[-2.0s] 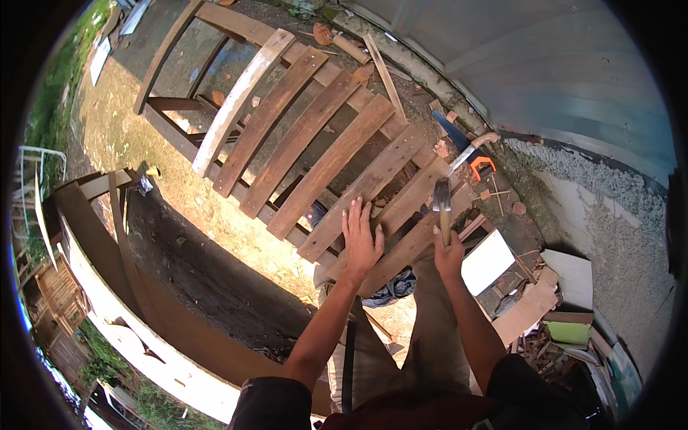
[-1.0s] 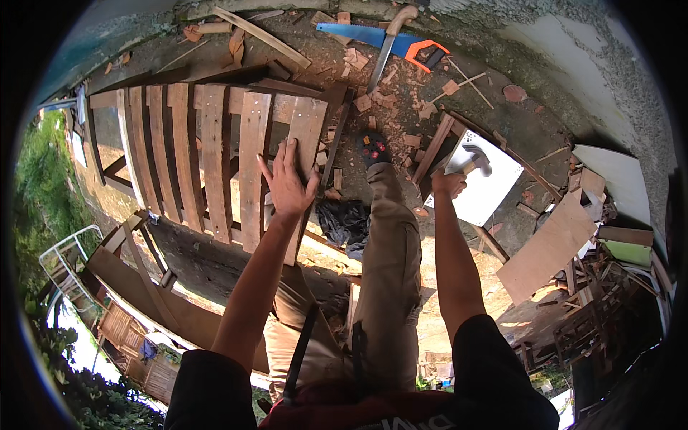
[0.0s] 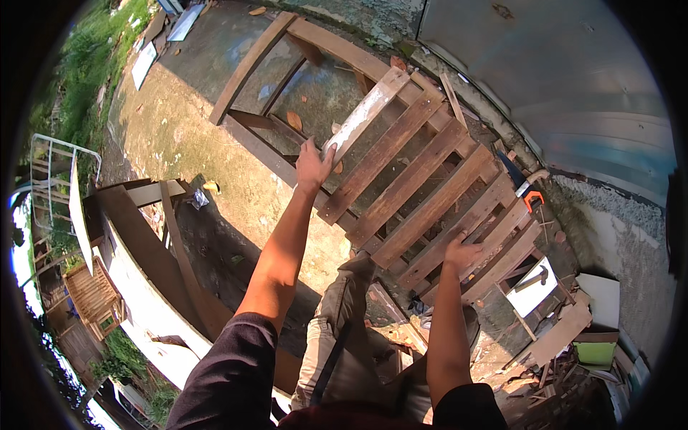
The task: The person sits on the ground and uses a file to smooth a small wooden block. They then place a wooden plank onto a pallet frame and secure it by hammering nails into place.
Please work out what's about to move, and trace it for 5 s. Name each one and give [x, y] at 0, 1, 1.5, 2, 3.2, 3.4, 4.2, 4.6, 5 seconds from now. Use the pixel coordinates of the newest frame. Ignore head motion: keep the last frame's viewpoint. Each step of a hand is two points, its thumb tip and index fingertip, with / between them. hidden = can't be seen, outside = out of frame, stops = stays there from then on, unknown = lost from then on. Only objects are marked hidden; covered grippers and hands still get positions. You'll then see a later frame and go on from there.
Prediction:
slatted wooden pallet frame: [378, 170] [376, 169] [377, 173] [383, 166] [216, 104] [202, 102] [193, 95] [199, 83] [224, 88]
left hand: [334, 148]/[314, 141] [336, 158]/[318, 159] [338, 162]/[320, 166] [332, 137]/[322, 156] [144, 139]/[167, 150] [158, 135]/[180, 146] [167, 155]/[198, 156] [160, 141]/[193, 139] [200, 147]/[239, 136]
right hand: [466, 232]/[485, 244] [449, 229]/[463, 243] [457, 233]/[466, 242] [477, 241]/[468, 254] [75, 91]/[121, 115] unknown

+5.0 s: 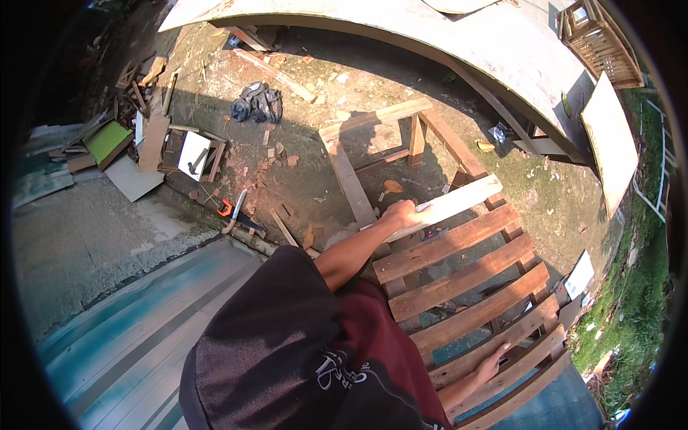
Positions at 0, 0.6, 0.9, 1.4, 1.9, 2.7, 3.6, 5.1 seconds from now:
slatted wooden pallet frame: [449, 247] [356, 191] [341, 183] [341, 188] [344, 193] [338, 183] stops
left hand: [431, 212]/[408, 216] [317, 178]/[312, 196] [306, 185]/[303, 199] [309, 189]/[306, 202] [311, 187]/[309, 199] [259, 279]/[268, 274] [122, 236]/[126, 231] [131, 88]/[135, 87]
right hand: [507, 341]/[492, 355] [459, 228]/[455, 231] [428, 208]/[426, 217] [427, 209]/[430, 220] [429, 208]/[431, 216] [369, 219]/[378, 221] [125, 217]/[131, 215] [146, 77]/[149, 78]

